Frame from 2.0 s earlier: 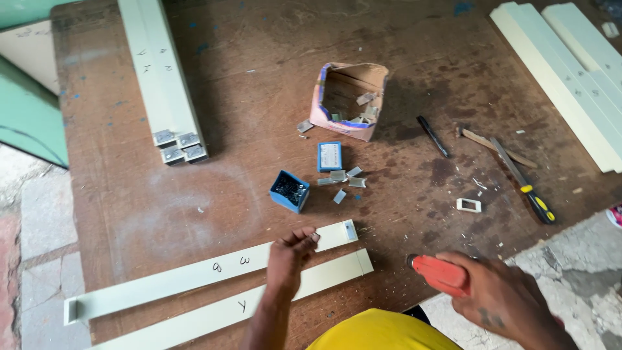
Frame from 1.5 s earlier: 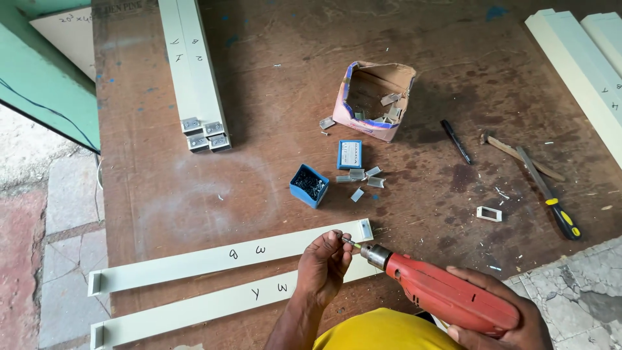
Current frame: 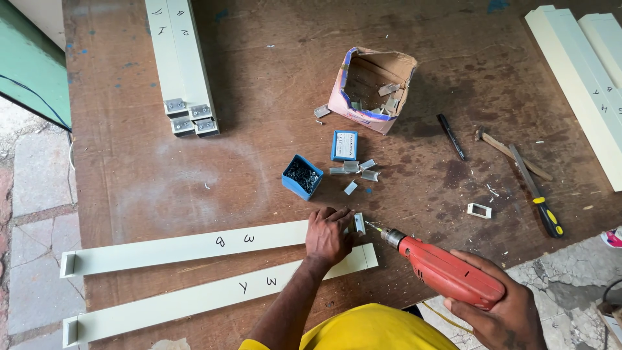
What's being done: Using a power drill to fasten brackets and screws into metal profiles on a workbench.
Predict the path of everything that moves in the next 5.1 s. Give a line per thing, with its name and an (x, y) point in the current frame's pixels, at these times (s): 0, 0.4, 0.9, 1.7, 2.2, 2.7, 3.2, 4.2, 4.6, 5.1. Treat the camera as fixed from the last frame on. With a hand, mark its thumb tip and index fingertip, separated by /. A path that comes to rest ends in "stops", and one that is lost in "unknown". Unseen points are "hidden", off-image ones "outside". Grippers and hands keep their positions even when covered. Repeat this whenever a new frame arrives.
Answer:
red power drill: (445, 272) (434, 268) (417, 257) (394, 246) (392, 238) (449, 269) stops
cream metal profile marked 3B: (214, 243) (215, 242) (211, 238) (209, 223) (211, 227) (224, 239) (256, 225) stops
small metal angle bracket: (351, 188) (351, 188) (351, 188) (351, 188) (351, 188) (351, 188) (351, 188) (365, 226) (372, 244) (365, 187)
left hand: (357, 236)/(351, 211) (360, 236)/(351, 211) (352, 235)/(349, 210) (350, 233)/(349, 211) (352, 231)/(351, 209) (349, 231)/(350, 204) (374, 216)/(358, 187) (370, 271)/(358, 233) (368, 281)/(371, 245) (363, 196)/(350, 171)
right hand: (451, 300)/(459, 257) (431, 295)/(442, 248) (421, 286)/(424, 235) (417, 269)/(384, 219) (409, 258)/(388, 215) (468, 298)/(451, 244) (469, 289)/(451, 250) stops

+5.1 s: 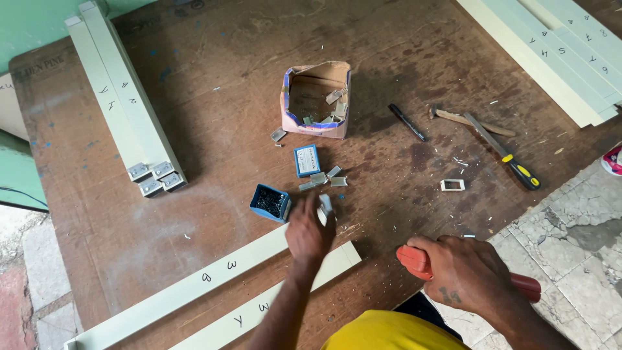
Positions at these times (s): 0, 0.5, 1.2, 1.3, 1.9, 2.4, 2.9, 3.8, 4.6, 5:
red power drill: (416, 262) (416, 259) (414, 261) (414, 260) (419, 265) (417, 265) (418, 264) (463, 272) (443, 296) (452, 288)
small metal angle bracket: (326, 203) (302, 206) stops
small metal angle bracket: (338, 181) (341, 181) (348, 203) (344, 231) (354, 253) stops
small screw: hidden hidden hidden hidden hidden hidden hidden hidden (329, 252) (334, 231)
left hand: (331, 211)/(312, 190) (341, 202)/(334, 196) (347, 209)/(342, 219) (347, 238)/(341, 239) (286, 209)/(282, 216) (273, 203)/(269, 206) (268, 201)/(272, 198) (294, 237)/(302, 229) (315, 246)/(327, 249) (322, 247)/(332, 242)
right hand: (437, 280)/(412, 243) (436, 280)/(415, 245) (436, 281)/(411, 243) (436, 279)/(411, 242) (440, 282)/(415, 245) (438, 284)/(415, 247) (438, 284)/(419, 251) (473, 306)/(468, 252) (449, 327)/(446, 269) (462, 324)/(462, 265)

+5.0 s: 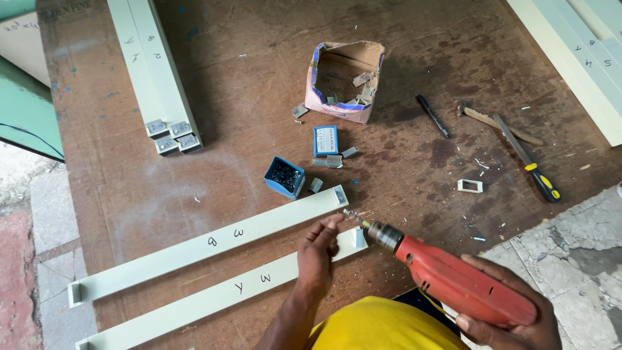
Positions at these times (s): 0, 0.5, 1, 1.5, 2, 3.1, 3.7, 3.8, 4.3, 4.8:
red power drill: (459, 283) (476, 277) (463, 268) (446, 265) (441, 264) (415, 263) (408, 258) (408, 257) (406, 255) (392, 247)
cream metal profile marked 3Y: (221, 295) (219, 295) (215, 294) (214, 294) (212, 293) stops
small screw: (347, 212) (363, 207) (359, 215) (357, 228) (356, 231) (348, 239) (343, 235) (344, 234) (342, 234) (337, 233)
left hand: (332, 226)/(341, 222) (358, 255)/(350, 227) (359, 251)/(345, 230) (356, 253)/(344, 230) (355, 253)/(344, 231) stops
right hand: (464, 318)/(472, 262) (480, 310)/(487, 258) (469, 303)/(469, 248) (453, 298)/(452, 247) (449, 297)/(447, 245) (420, 292)/(417, 237) (415, 284)/(409, 230) (420, 284)/(412, 232) (414, 282)/(408, 229) (403, 269)/(389, 227)

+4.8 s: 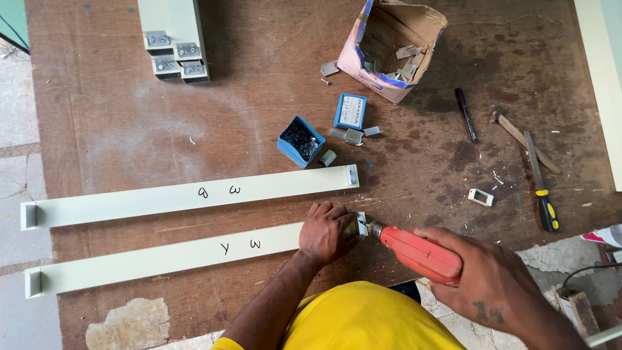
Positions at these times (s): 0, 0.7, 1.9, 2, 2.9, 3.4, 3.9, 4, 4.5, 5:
red power drill: (421, 255) (405, 253) (455, 277) (455, 284) (466, 295) (458, 299) (459, 303) (465, 302) (440, 294) (433, 288)
small screw: hidden hidden hidden hidden hidden (357, 223) (361, 231) (363, 227) (377, 244) (374, 241)
left hand: (358, 239)/(352, 215) (358, 237)/(353, 216) (362, 239)/(354, 214) (363, 240)/(354, 215) (336, 215)/(337, 200) (347, 217)/(350, 194) (352, 223)/(355, 195) (355, 221)/(357, 195) (359, 248)/(355, 213) (358, 243)/(355, 215)
right hand: (430, 282)/(421, 232) (431, 284)/(403, 226) (466, 315)/(463, 253) (462, 320)/(461, 262) (472, 330)/(475, 273) (460, 338)/(467, 278) (457, 337)/(466, 276) (463, 340)/(471, 281) (437, 323)/(448, 268) (439, 321)/(438, 263)

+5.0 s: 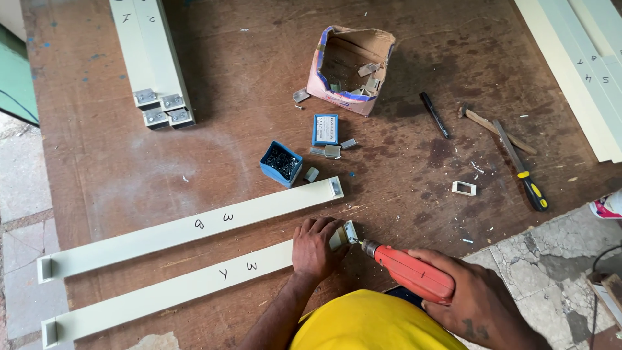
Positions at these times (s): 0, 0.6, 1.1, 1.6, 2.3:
red power drill: (414, 274) (396, 256) (395, 253) (405, 265) (430, 211)
cream metal profile marked 3Y: (203, 281) (199, 280) (202, 275) (207, 282) (254, 268)
left hand: (346, 248)/(339, 222) (343, 244)/(337, 227) (344, 244)/(340, 225) (345, 248)/(340, 226) (254, 234)/(241, 198)
right hand: (424, 305)/(416, 250) (421, 282)/(386, 234) (422, 277)/(385, 234) (428, 287)/(399, 241) (435, 215)/(431, 203)

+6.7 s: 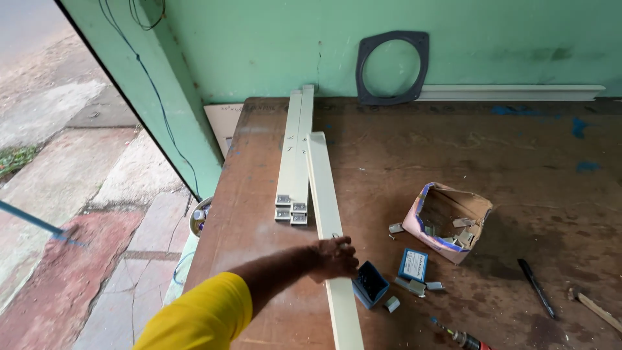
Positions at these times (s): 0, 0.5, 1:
cream metal profile marked 3B: (331, 238) (328, 253) (321, 260)
cream metal profile marked 3Y: (320, 228) (316, 239) (311, 260)
left hand: (323, 274)/(352, 274) (317, 287)/(349, 287) outside/(313, 330)

